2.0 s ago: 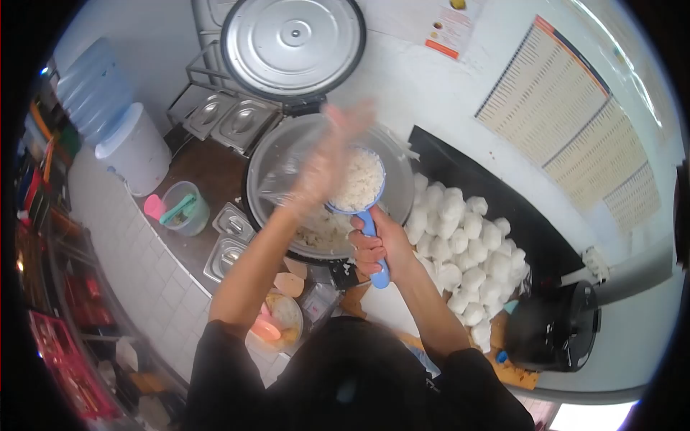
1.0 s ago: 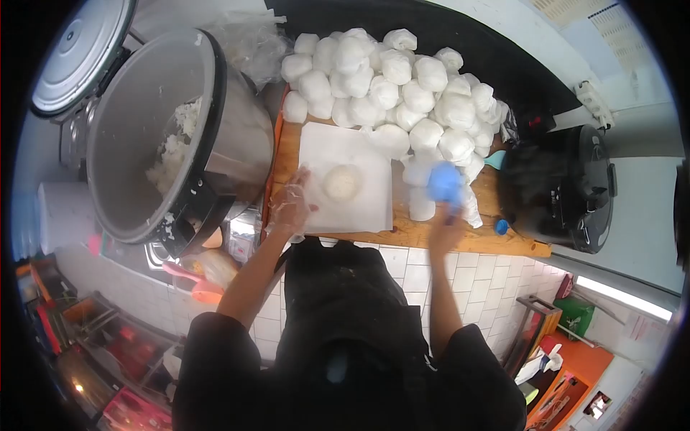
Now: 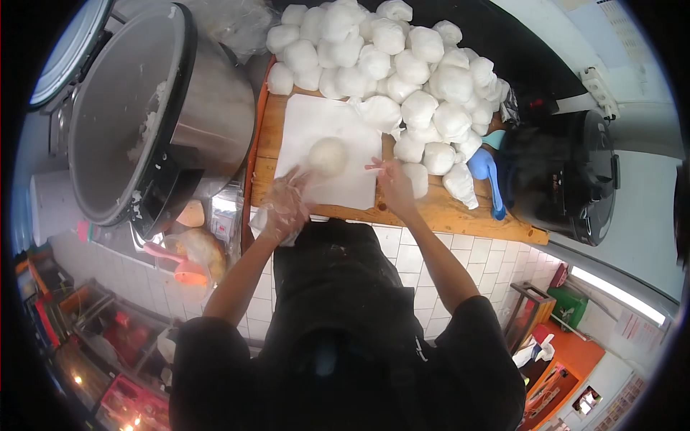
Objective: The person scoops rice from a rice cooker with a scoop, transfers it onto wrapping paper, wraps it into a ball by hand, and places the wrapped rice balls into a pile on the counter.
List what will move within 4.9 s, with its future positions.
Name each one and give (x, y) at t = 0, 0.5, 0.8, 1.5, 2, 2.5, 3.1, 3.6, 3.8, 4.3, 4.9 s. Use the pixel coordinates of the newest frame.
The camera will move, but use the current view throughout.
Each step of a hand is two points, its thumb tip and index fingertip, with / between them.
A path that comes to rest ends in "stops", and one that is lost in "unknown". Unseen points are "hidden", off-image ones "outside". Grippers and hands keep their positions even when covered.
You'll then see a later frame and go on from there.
blue plastic rice scoop: (486, 175) (486, 175) (486, 175) (486, 175) (486, 175) (486, 175) (486, 175) (486, 175) (486, 175) (486, 170) (96, 99)
white paper rice ball wrap: (329, 154) (326, 167) (320, 175) (303, 159) (316, 184) (317, 180) (335, 170) (396, 6) (380, 14) hidden hidden
left hand: (306, 194)/(304, 171) (278, 180)/(283, 178) (264, 203)/(265, 210) (288, 171)/(279, 147) (290, 189)/(292, 185) (295, 184)/(294, 172) (341, 168)/(344, 161) (310, 168)/(313, 143) (293, 171)/(300, 156) (308, 204)/(310, 189) (59, 183)/(46, 177)
right hand: (380, 168)/(377, 167) (360, 179)/(361, 161) (354, 195)/(354, 187) (311, 154)/(306, 140) (335, 197)/(332, 181) (322, 188)/(327, 169) (334, 185)/(352, 156) outside outside (486, 185)/(495, 182) (114, 68)/(125, 56)

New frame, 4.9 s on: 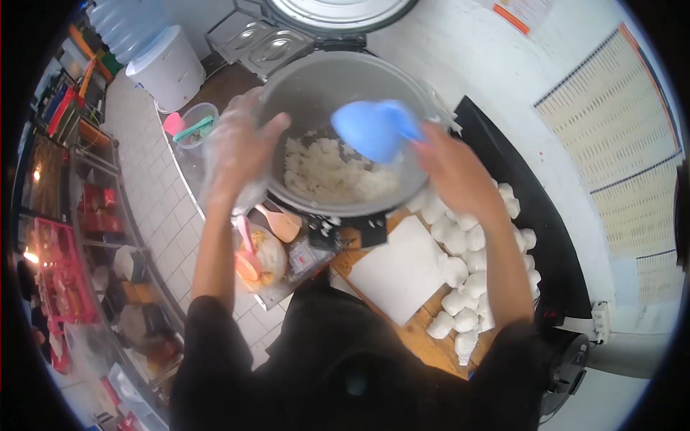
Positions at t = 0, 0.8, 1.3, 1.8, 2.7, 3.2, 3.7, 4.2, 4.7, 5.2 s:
blue plastic rice scoop: (375, 128) (318, 184) (370, 170) (369, 130) (402, 272) (493, 350) (486, 346) stops
left hand: (270, 116)/(256, 88) (261, 109)/(249, 82) (342, 99)/(336, 86) (353, 55)/(360, 36) (381, 274)/(395, 250) (380, 270)/(411, 248) (380, 270)/(406, 240) (381, 291)/(394, 271) (360, 270)/(369, 263) (388, 272)/(388, 257)
right hand: (420, 147)/(420, 139) (320, 165)/(344, 188) (345, 133)/(349, 154) (368, 128)/(362, 154) (403, 287)/(416, 277) (491, 355)/(495, 358) (407, 298)/(426, 288) (419, 298)/(421, 299) (411, 321)/(413, 308) (427, 275)/(440, 265)

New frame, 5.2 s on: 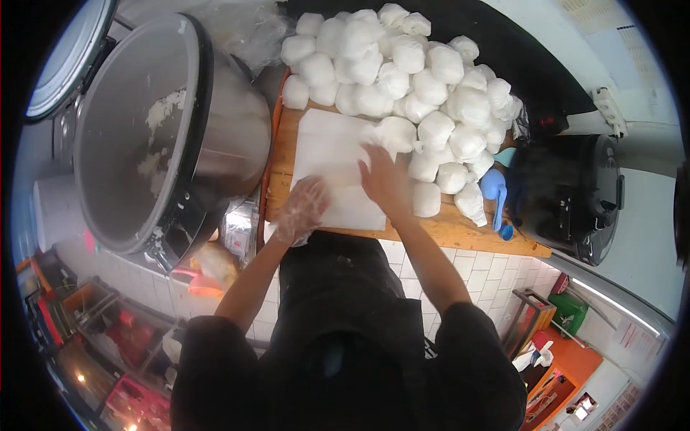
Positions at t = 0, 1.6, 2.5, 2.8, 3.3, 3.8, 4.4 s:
blue plastic rice scoop: (496, 192) (496, 192) (496, 192) (496, 191) (497, 187) (303, 130) (468, 14)
white paper rice ball wrap: (340, 181) (336, 189) (400, 130) (400, 21) hidden hidden hidden
white wrapped rice ball: hidden hidden hidden hidden hidden (311, 145) (453, 37)
left hand: (322, 188)/(309, 173) (318, 197)/(317, 182) (412, 116)/(406, 101) (415, 7)/(398, 1) (335, 232)/(342, 209) (121, 292)/(112, 285) (117, 283)/(119, 278)
right hand: (361, 162)/(369, 141) (345, 203)/(352, 181) (428, 203)/(444, 183) (503, 217)/(514, 209) (495, 202)/(502, 200) (298, 153)/(312, 119) (451, 36)/(469, 29)

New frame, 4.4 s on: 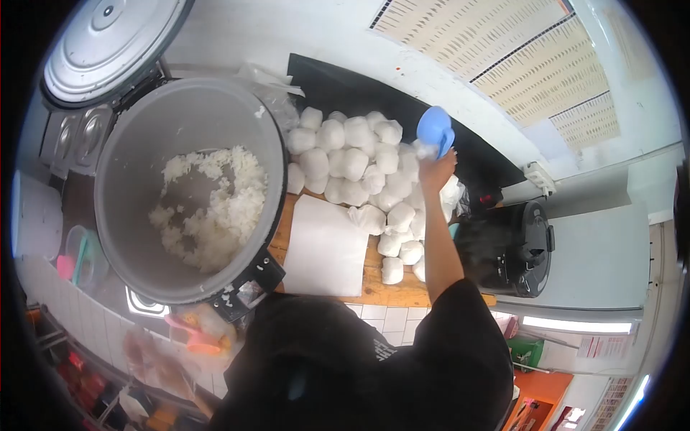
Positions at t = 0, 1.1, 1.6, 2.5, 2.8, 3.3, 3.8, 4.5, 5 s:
blue plastic rice scoop: (437, 130) (195, 233) (220, 240) (190, 175) (195, 210) (210, 189) (329, 257) (444, 260) (444, 260)
left hand: (138, 331)/(136, 325) (110, 227)/(80, 202) (99, 217)/(74, 206) (97, 141)/(94, 128) (139, 114)/(153, 147) (99, 125)/(128, 86) (307, 265)/(304, 241) (312, 258)/(315, 238) (305, 266)/(314, 237)
right hand: (424, 150)/(437, 145) (172, 215)/(182, 205) (192, 226)/(224, 214) (195, 184)/(206, 212) (174, 188)/(194, 232) (242, 192)/(246, 243) (346, 261)/(351, 247) (415, 262)/(429, 252) (354, 275)/(360, 261)

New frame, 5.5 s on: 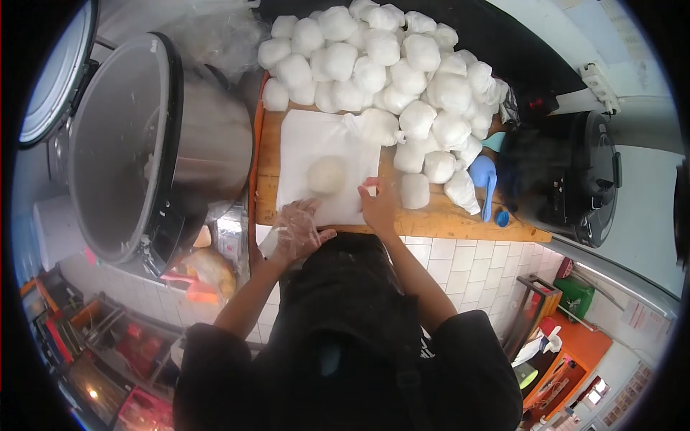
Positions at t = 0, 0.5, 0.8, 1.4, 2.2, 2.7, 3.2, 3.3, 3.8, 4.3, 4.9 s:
blue plastic rice scoop: (485, 179) (485, 179) (485, 179) (485, 179) (485, 179) (485, 179) (485, 179) (485, 179) (485, 179) (484, 169) (110, 157)
white paper rice ball wrap: (327, 172) (329, 180) (328, 186) (331, 190) (327, 198) (330, 195) (360, 187) (374, 183) (301, 31) hidden hidden
left hand: (324, 221)/(316, 198) (285, 213)/(289, 208) (279, 203)/(280, 199) (322, 206)/(314, 186) (304, 212)/(307, 194) (310, 195)/(308, 190) (369, 181)/(370, 184) (376, 177)/(375, 179) (327, 21)/(305, 13) (334, 18)/(324, 5) (78, 196)/(57, 180)
right hand: (362, 185)/(369, 180) (370, 213)/(357, 205) (357, 200)/(352, 193) (348, 157)/(351, 141) (347, 213)/(344, 196) (342, 200)/(346, 192) (365, 193)/(373, 175) (367, 194)/(381, 172) (471, 178)/(488, 171) (488, 177)/(496, 172) (114, 123)/(132, 106)

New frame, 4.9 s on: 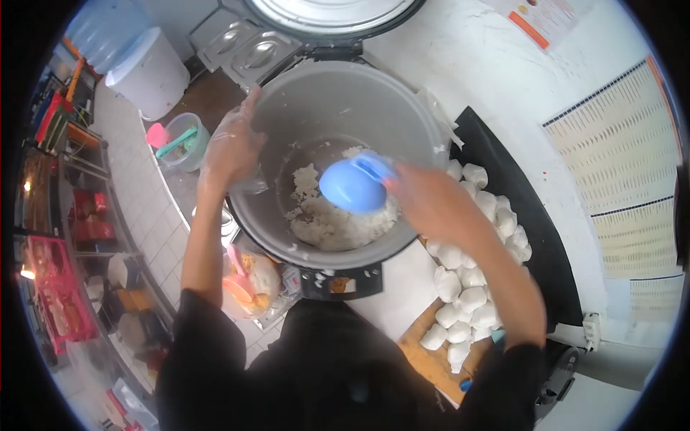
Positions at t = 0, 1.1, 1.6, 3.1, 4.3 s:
blue plastic rice scoop: (357, 183) (308, 220) (332, 206) (445, 327) (478, 359)
left hand: (254, 129)/(252, 86) (246, 121)/(234, 91) (301, 95)/(315, 112) (374, 285)/(387, 264) (373, 297)/(384, 277)
right hand: (400, 183)/(408, 179) (323, 204)/(343, 224) (336, 180)/(334, 217) (438, 338)/(441, 339) (410, 321)/(414, 324)

